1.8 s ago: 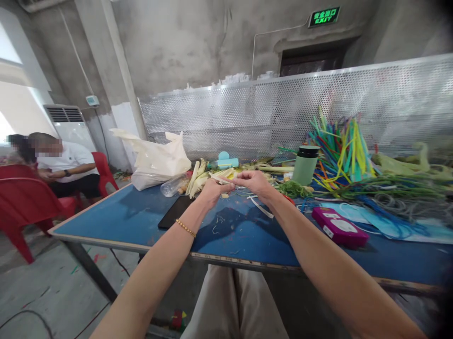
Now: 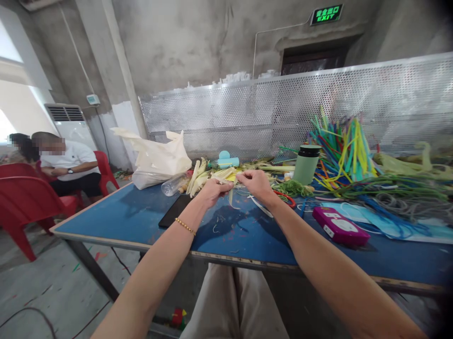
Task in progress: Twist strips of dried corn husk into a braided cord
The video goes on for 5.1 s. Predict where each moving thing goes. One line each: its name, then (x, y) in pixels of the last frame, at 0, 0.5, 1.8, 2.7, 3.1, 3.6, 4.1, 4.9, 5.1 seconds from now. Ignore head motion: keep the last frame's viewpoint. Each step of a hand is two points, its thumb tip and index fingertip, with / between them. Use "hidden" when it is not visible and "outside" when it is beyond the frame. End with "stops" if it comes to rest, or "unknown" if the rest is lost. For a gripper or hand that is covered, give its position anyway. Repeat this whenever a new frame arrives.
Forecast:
left hand: (237, 186)/(231, 187) (233, 180)/(226, 181) (229, 179)/(224, 182) (231, 179)/(225, 184) (230, 177)/(226, 182) (237, 180)/(228, 186) (234, 181)/(226, 189) (236, 189)/(233, 192) (236, 190)/(233, 193)
right hand: (238, 175)/(241, 183) (229, 184)/(233, 189) (229, 181)/(232, 183) (227, 180)/(232, 185) (226, 180)/(231, 184) (228, 178)/(233, 182) (231, 176)/(235, 183) (242, 171)/(245, 175) (233, 181)/(236, 187)

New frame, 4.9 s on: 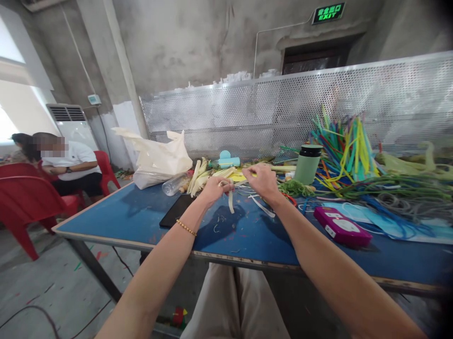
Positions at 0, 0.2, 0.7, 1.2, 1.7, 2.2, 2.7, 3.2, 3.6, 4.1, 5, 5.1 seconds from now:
right hand: (243, 171)/(246, 175) (234, 181)/(237, 187) (235, 180)/(237, 184) (235, 181)/(236, 185) (236, 181)/(237, 185) (226, 186)/(231, 190) (234, 180)/(236, 183) (233, 181)/(234, 184) (233, 183)/(234, 186) (234, 183)/(241, 191) (233, 187)/(236, 191) (233, 187)/(235, 191)

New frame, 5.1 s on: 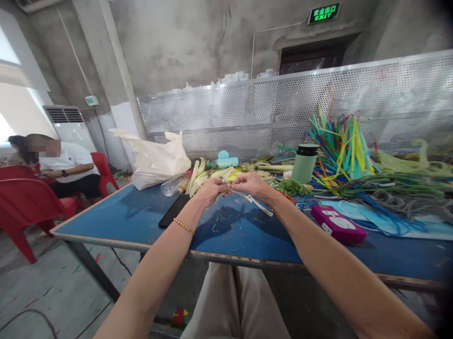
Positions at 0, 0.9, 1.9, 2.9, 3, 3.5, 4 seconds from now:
pale corn husk strips being braided: (231, 188) (227, 181) (229, 180) stops
left hand: (236, 186)/(230, 190) (228, 176)/(223, 177) (230, 183)/(227, 187) stops
right hand: (231, 187)/(233, 191) (225, 180)/(227, 185) (230, 181)/(232, 185) (230, 177)/(232, 181) stops

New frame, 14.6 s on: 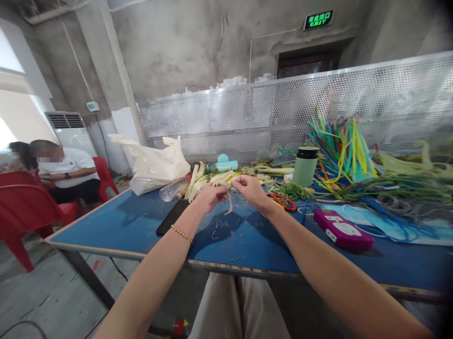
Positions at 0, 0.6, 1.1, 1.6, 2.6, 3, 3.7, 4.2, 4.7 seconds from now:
left hand: (233, 189)/(228, 188) (235, 195)/(232, 193) (235, 192)/(230, 193) (237, 198)/(230, 198) (236, 195)/(232, 194) (239, 193)/(234, 200) (230, 186)/(226, 188) (233, 190)/(227, 193) (234, 190)/(229, 192)
right hand: (232, 183)/(236, 189) (231, 184)/(232, 188) (231, 185)/(232, 187) (232, 188)/(233, 190) (231, 184)/(232, 186) (231, 187)/(231, 188) (241, 179)/(242, 184) (231, 190)/(235, 197) (231, 194)/(233, 196)

